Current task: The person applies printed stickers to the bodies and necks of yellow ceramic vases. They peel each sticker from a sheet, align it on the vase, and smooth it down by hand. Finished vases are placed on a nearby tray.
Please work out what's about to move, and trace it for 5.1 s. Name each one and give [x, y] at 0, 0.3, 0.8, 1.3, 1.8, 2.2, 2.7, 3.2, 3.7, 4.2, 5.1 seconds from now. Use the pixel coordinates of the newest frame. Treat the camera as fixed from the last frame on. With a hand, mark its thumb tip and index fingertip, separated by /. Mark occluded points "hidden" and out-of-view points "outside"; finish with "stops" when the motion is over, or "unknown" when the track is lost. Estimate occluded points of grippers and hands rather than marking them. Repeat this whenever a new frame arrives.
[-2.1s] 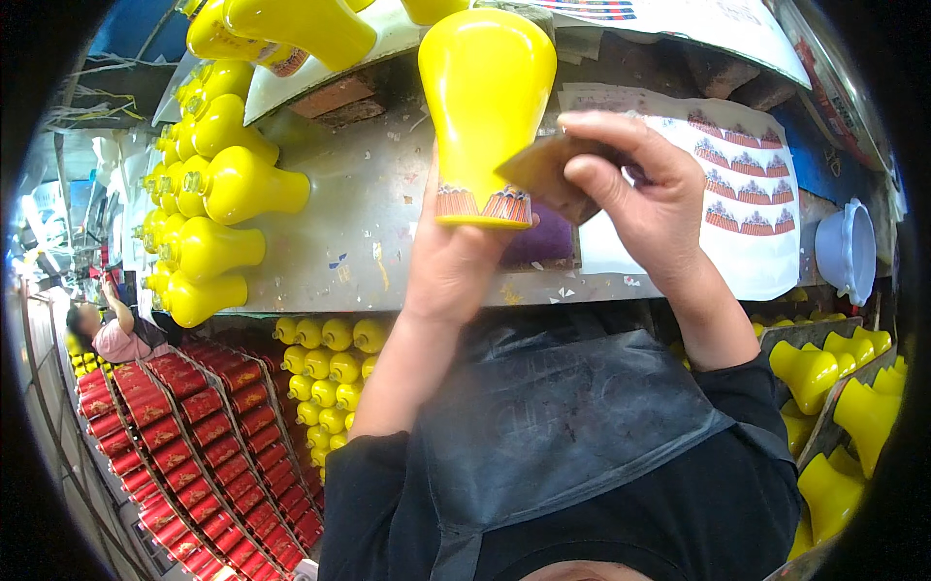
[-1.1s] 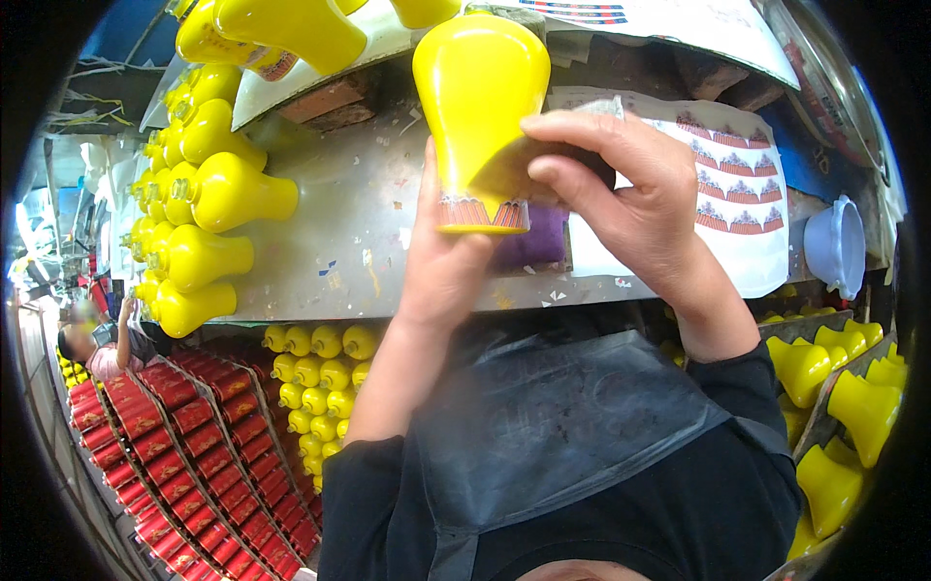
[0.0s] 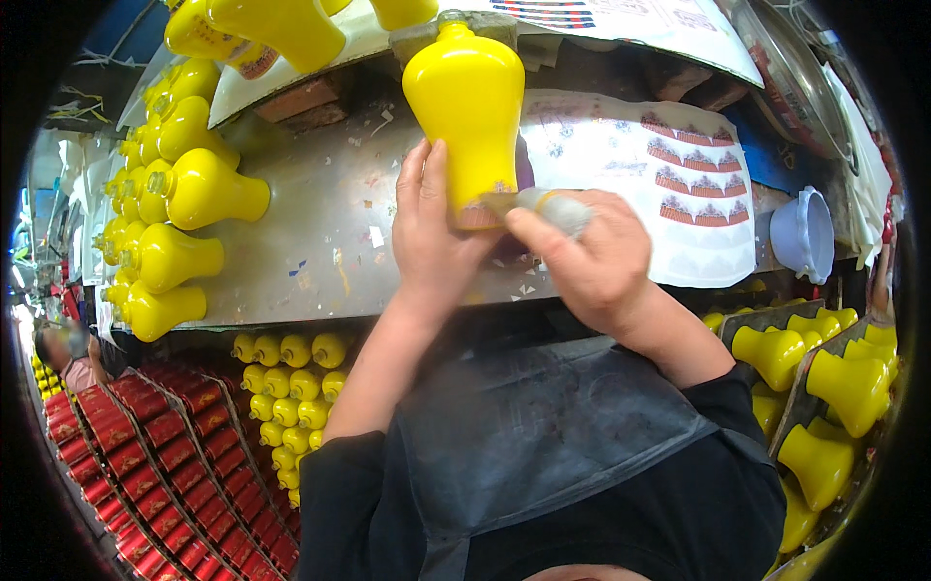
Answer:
yellow ceramic vase: [468, 119] [470, 117] [470, 108] [459, 108] [460, 115] [465, 116] [465, 116] [456, 123] [453, 131] [451, 128] [476, 122]
flat brown scraper: [509, 206] [469, 235] [513, 158] [512, 173] [531, 163] [534, 136] [635, 181] [657, 97] [681, 78] [679, 115] [625, 74]
clear sticker with calligraphy: hidden hidden hidden hidden hidden hidden hidden hidden hidden [667, 34] outside
left hand: [488, 209]/[443, 144] [483, 203]/[439, 141] [499, 197]/[418, 125] [450, 164]/[413, 118] [439, 158]/[420, 123] [442, 156]/[421, 120] [446, 125]/[419, 94] [420, 146]/[408, 112] [411, 153]/[402, 119] [417, 153]/[407, 118] [472, 142]/[415, 96]
right hand: [528, 248]/[513, 222] [496, 269]/[464, 254] [534, 166]/[535, 143] [530, 174]/[538, 154] [542, 156]/[548, 130] [542, 120]/[549, 97] [635, 130]/[620, 145] [657, 40]/[652, 35] [681, 27]/[663, 12] [662, 66]/[651, 31] outside

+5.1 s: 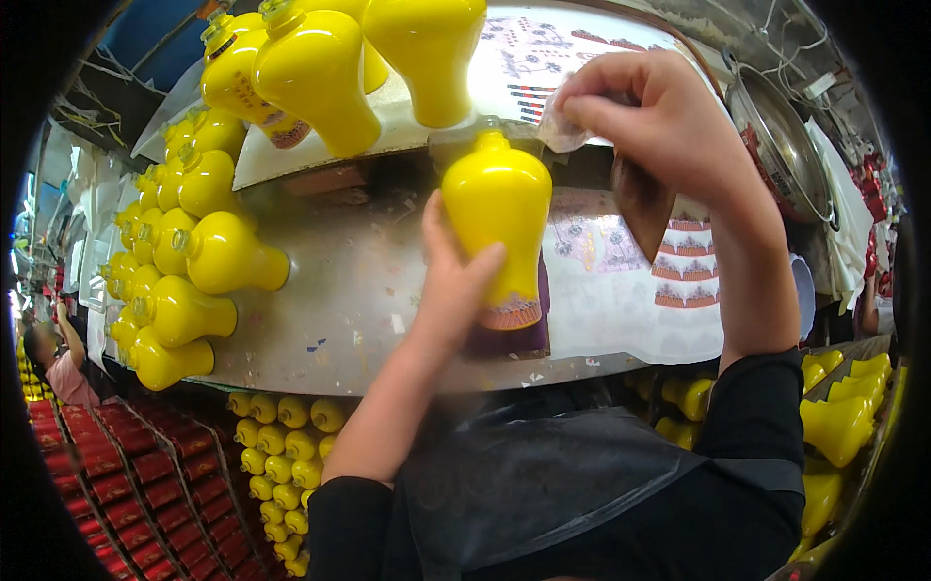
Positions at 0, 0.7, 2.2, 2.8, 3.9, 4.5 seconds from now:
flat brown scraper: [642, 203] hidden [568, 275] [568, 275] [560, 278] [569, 277]
clear sticker with calligraphy: [560, 125] [514, 244] [503, 221] [510, 216] [510, 229] [505, 219]
left hand: [497, 247]/[442, 192] [503, 193]/[450, 152] [520, 255]/[472, 171] [523, 260]/[438, 182] [511, 251]/[424, 171] [501, 250]/[433, 177]
right hand: [572, 111]/[566, 112] [530, 298]/[533, 291] [523, 221]/[495, 169] [530, 222]/[504, 166] [509, 212]/[516, 150] [532, 189]/[530, 151]

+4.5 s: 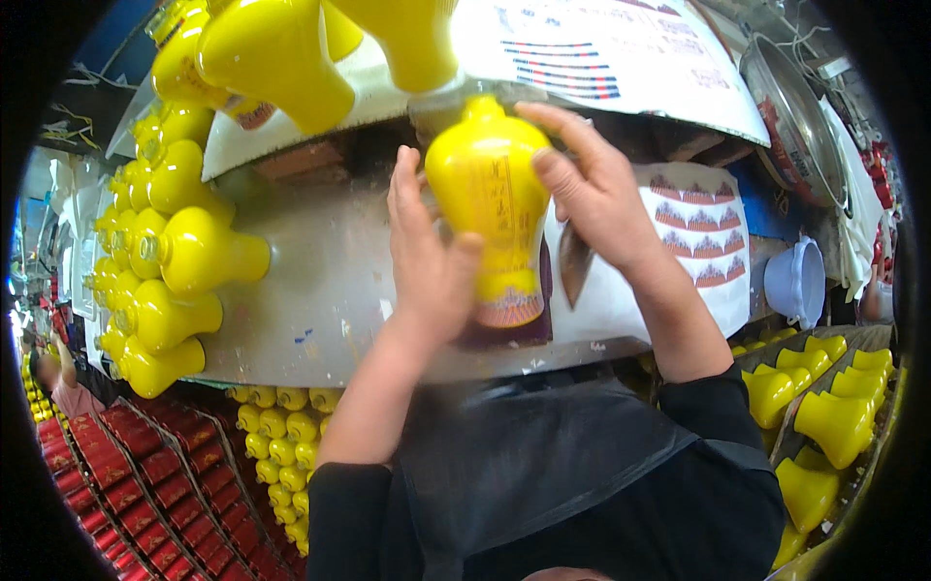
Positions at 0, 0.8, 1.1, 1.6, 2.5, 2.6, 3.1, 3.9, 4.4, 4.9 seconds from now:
flat brown scraper: [575, 261] [570, 324] [552, 324] [556, 324] [579, 274] [573, 269] [582, 265] [530, 165] [557, 277] [558, 310]
left hand: [496, 234]/[416, 150] [471, 243]/[423, 180] [486, 239]/[421, 177] [490, 245]/[423, 178] [503, 243]/[424, 155] [508, 240]/[442, 149] [518, 233]/[465, 144] [488, 221]/[419, 142] [477, 244]/[418, 180] [475, 246]/[419, 179]
right hand: [532, 161]/[528, 116] [531, 239]/[552, 156] [518, 232]/[551, 154] [518, 237]/[548, 160] [549, 193]/[538, 137] [534, 196]/[513, 144] [524, 198]/[504, 143] [556, 173]/[546, 141] [568, 266]/[556, 242] [520, 243]/[529, 180]

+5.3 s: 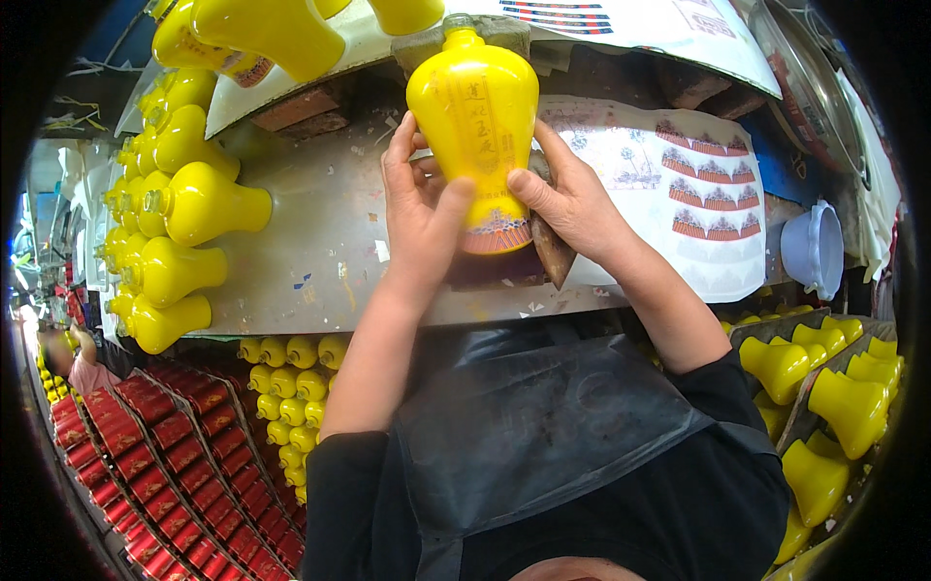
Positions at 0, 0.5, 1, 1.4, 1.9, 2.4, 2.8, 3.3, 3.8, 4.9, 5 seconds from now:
flat brown scraper: [553, 250] [554, 249] [558, 240] [528, 127] [525, 167] [497, 193] [466, 229] [553, 90] [543, 185] [555, 180] [575, 121]
clear sticker with calligraphy: [479, 126] [475, 128] [475, 125] [463, 127] [468, 127] [508, 120] [506, 123] [490, 130] [482, 132] [491, 126] [493, 131]
left hand: [470, 180]/[410, 115] [465, 176]/[406, 116] [489, 188]/[407, 117] [490, 187]/[405, 115] [461, 185]/[410, 117] [459, 191]/[424, 116] [433, 172]/[424, 119] [459, 102]/[420, 58] [435, 71]/[442, 61] [442, 82]/[438, 57] [449, 90]/[440, 59]
right hand: [507, 175]/[517, 122] [503, 178]/[521, 116] [530, 148]/[523, 117] [543, 141]/[549, 109] [539, 179]/[541, 150] [511, 248]/[492, 225] [488, 269]/[450, 238] [571, 84]/[558, 54] [496, 112]/[489, 63] [514, 89]/[516, 40] [564, 46]/[543, 34]

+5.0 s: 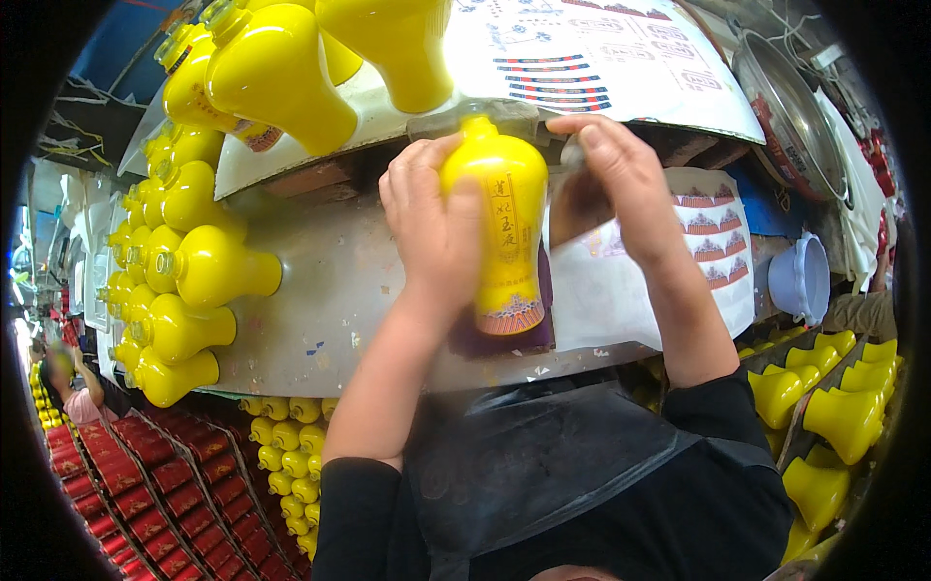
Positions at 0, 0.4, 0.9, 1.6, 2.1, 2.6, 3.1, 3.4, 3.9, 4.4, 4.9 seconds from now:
flat brown scraper: [579, 206] [526, 140] [521, 143] [491, 132] [518, 164] [539, 191] [556, 214] [558, 207] [528, 160] [493, 111] [494, 117]
left hand: [463, 178]/[452, 142] [480, 191]/[444, 142] [487, 163]/[451, 130] [452, 155]/[453, 138] [419, 147]/[433, 134] [452, 172]/[422, 140] [481, 235]/[407, 171] [425, 244]/[418, 160] [384, 221]/[422, 158] [503, 239]/[415, 179] [493, 177]/[440, 133]
right hand: [571, 135]/[549, 118] [530, 136]/[537, 101] [524, 147]/[533, 105] [520, 133]/[498, 112] [499, 325]/[467, 311] [538, 278]/[524, 258] [564, 220]/[578, 190] [578, 219]/[585, 204] [504, 336]/[482, 328] [489, 100]/[472, 81] [496, 97]/[482, 72]

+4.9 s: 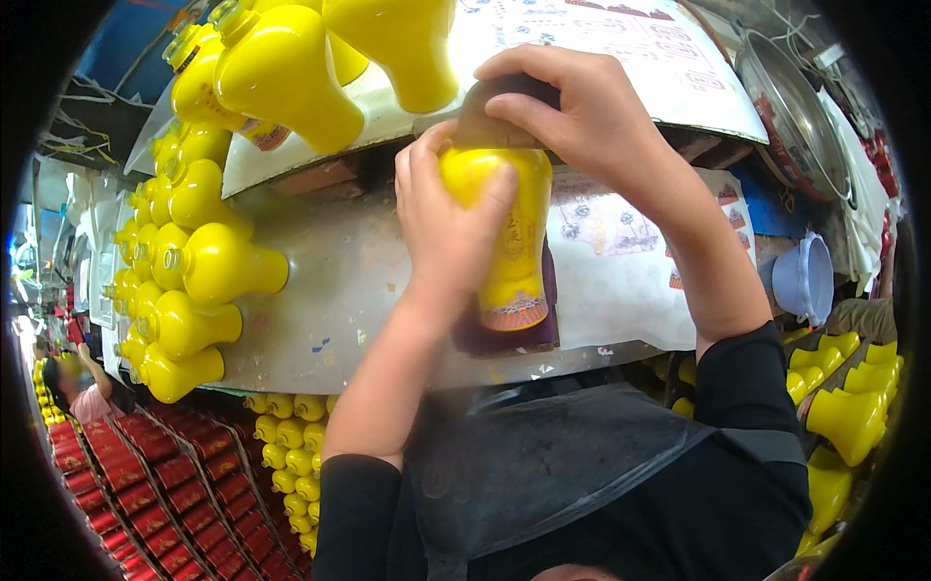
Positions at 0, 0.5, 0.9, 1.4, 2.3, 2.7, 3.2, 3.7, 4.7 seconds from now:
yellow ceramic vase: [499, 221] [487, 224] [478, 216] [471, 215] [475, 213] [491, 218] stops
flat brown scraper: [499, 116] [485, 177] [556, 224] [649, 269] [639, 321] [643, 282] [642, 295] [642, 293] [687, 363]
clear sticker with calligraphy: [512, 221] [477, 224] [456, 210] hidden hidden hidden hidden hidden hidden
clear sticker with purple picture: [628, 225] [628, 225] [628, 225] [628, 225] [628, 225] [628, 225] [628, 225] [631, 253] [641, 352]
left hand: [499, 176]/[446, 132] [408, 163]/[433, 140] [504, 326]/[478, 254] [464, 305]/[424, 262] [489, 306]/[436, 243] [545, 355]/[531, 321] [613, 315]/[619, 272] [613, 272]/[597, 225] [624, 310]/[626, 302]
right hand: [501, 97]/[487, 72] [523, 202]/[499, 189] [566, 228]/[568, 209] [647, 210]/[631, 225] [647, 265]/[644, 248] [636, 231]/[637, 219] [636, 242]/[630, 230] [640, 241]/[639, 237] [651, 309]/[638, 278]

